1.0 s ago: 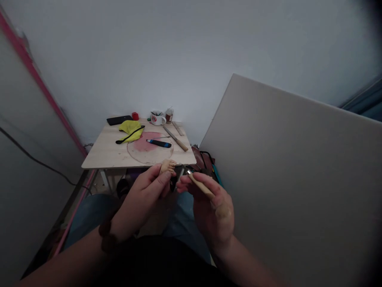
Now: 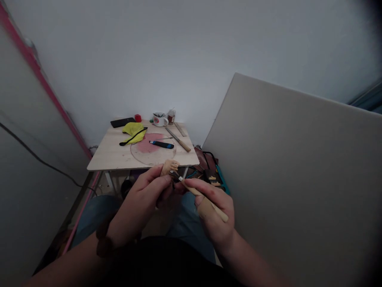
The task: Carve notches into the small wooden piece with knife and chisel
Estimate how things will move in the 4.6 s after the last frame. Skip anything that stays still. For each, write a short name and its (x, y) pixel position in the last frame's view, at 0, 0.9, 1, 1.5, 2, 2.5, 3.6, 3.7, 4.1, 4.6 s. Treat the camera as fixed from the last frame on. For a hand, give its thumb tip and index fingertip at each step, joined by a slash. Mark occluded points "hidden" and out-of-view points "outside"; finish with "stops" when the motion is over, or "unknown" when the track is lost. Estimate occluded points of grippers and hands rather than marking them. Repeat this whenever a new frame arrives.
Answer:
small notched wooden comb piece: (169, 168) (170, 170) (170, 170) (172, 169) (174, 171) (172, 171) (171, 171) (171, 171) (172, 172) (163, 176)
carving knife with pale wooden handle: (201, 196) (208, 199) (208, 201) (207, 200) (207, 201) (207, 201) (210, 197) (210, 197) (210, 195) (211, 188)
left hand: (172, 175)/(170, 187) (175, 175)/(173, 185) (176, 174)/(174, 184) (176, 174)/(177, 182) (179, 177)/(182, 187) (176, 177)/(179, 184) (176, 175)/(170, 186) (176, 176)/(169, 187) (176, 176)/(172, 185) (171, 172)/(162, 187)
right hand: (193, 198)/(185, 183) (203, 199)/(191, 187) (203, 200)/(190, 186) (201, 205)/(189, 185) (200, 205)/(189, 186) (202, 207)/(190, 189) (210, 200)/(194, 185) (209, 199)/(193, 185) (212, 196)/(194, 183) (203, 190)/(197, 172)

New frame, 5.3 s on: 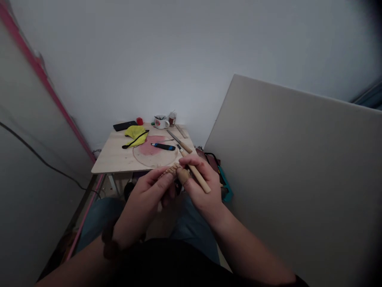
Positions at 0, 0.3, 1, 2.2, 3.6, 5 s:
small notched wooden comb piece: (171, 171) (168, 169) (172, 170) (176, 175) (177, 176) (180, 179)
carving knife with pale wooden handle: (195, 171) (205, 195) (203, 202) (207, 209) stops
left hand: (177, 169)/(177, 187) (171, 169)/(169, 193) (175, 174)/(176, 188) (188, 180)/(189, 174) (188, 179)/(188, 181) (191, 184)/(189, 193)
right hand: (180, 170)/(179, 163) (205, 198)/(191, 179) (198, 205)/(187, 188) (203, 213)/(191, 193) (205, 214)/(192, 194) (206, 213)/(195, 194)

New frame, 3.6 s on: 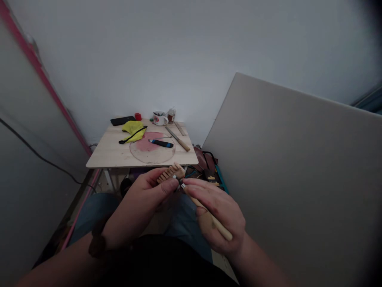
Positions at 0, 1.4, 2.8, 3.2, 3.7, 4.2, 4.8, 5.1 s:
carving knife with pale wooden handle: (202, 207) (202, 208) (198, 203) (205, 199) (195, 202) (194, 207) (197, 208) (198, 209)
left hand: (182, 176)/(183, 178) (185, 182)/(183, 190) (182, 178)/(183, 191) (177, 172)/(178, 180) (176, 173)/(175, 184) (183, 174)/(180, 182) (184, 174)/(183, 181) (184, 175)/(182, 186)
right hand: (198, 212)/(186, 191) (199, 211)/(188, 192) (193, 203)/(182, 188) (197, 203)/(189, 189) (191, 207)/(179, 187) (189, 213)/(179, 188) (193, 214)/(186, 189) (194, 214)/(186, 189)

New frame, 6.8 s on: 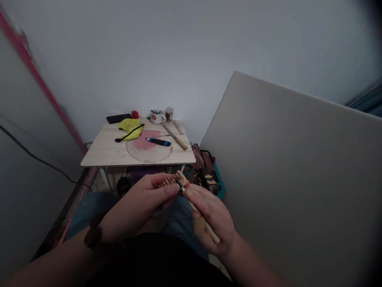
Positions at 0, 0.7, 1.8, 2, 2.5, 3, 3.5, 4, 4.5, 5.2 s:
small notched wooden comb piece: (173, 179) (173, 175) (175, 174) (176, 173) (177, 172) (178, 171) (179, 171) (180, 176) (180, 180) (183, 174)
carving knife with pale wooden handle: (199, 212) (199, 208) (200, 210) (200, 212) (199, 210) (200, 209) (200, 210) (203, 211) (205, 212) (216, 206)
left hand: (184, 184)/(187, 188) (183, 178)/(182, 188) (189, 178)/(187, 186) (188, 179)/(184, 190) (191, 176)/(188, 183) (193, 176)/(188, 182) (193, 176)/(191, 182) (197, 180)/(191, 189) (193, 184)/(186, 198) (192, 179)/(181, 196)
right hand: (195, 216)/(184, 193) (196, 212)/(187, 192) (196, 216)/(190, 191) (196, 218)/(190, 192) (195, 215)/(193, 189) (195, 215)/(194, 188) (196, 214)/(196, 189) (199, 214)/(194, 192) (201, 216)/(193, 193) (219, 224)/(206, 192)

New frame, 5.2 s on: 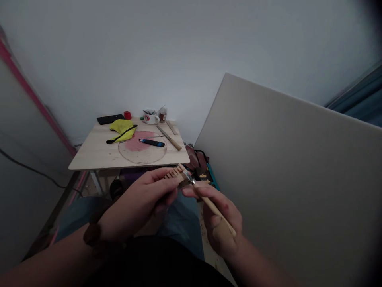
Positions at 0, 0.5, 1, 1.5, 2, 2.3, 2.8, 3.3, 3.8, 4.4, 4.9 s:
small notched wooden comb piece: (175, 173) (173, 170) (172, 171) (172, 172) (173, 173) (173, 174) (173, 175) (172, 173) (171, 168) stops
carving knife with pale wooden handle: (208, 203) (204, 203) (203, 207) (205, 208) (207, 210) (208, 211) (208, 212) (206, 206) (201, 197) stops
left hand: (185, 178)/(174, 195) (179, 177)/(170, 195) (186, 177)/(188, 174) (188, 178)/(189, 173) (189, 183)/(192, 177) (190, 184)/(192, 180) (186, 183)/(187, 183) (182, 181)/(179, 187) (177, 171)/(178, 179) (177, 172)/(174, 181) (182, 175)/(179, 182)
right hand: (212, 220)/(199, 189) (202, 214)/(186, 188) (201, 215)/(186, 190) (202, 218)/(187, 191) (206, 219)/(188, 192) (206, 221)/(186, 194) (208, 221)/(188, 195) (206, 220)/(187, 191) (200, 208)/(183, 184) stops

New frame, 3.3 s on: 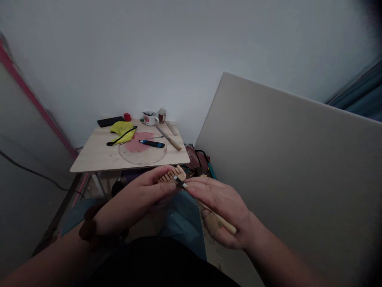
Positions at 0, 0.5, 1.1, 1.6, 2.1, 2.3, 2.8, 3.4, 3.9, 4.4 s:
carving knife with pale wooden handle: (206, 206) (201, 197) (200, 198) (202, 199) (203, 202) (203, 202) (202, 200) (199, 201) (200, 203) (198, 201)
left hand: (182, 182)/(179, 187) (177, 172)/(178, 180) (176, 172)/(174, 181) (182, 175)/(178, 182) (183, 178)/(181, 182) (183, 178)/(180, 182) (182, 178)/(183, 177) (184, 179)/(186, 177) stops
right hand: (206, 219)/(186, 191) (200, 207)/(182, 184) (199, 206)/(181, 185) (200, 207)/(182, 186) (204, 210)/(183, 187) (203, 211)/(183, 187) (201, 208)/(183, 187) (198, 205)/(184, 187) (198, 206)/(186, 188) (195, 205)/(184, 185)

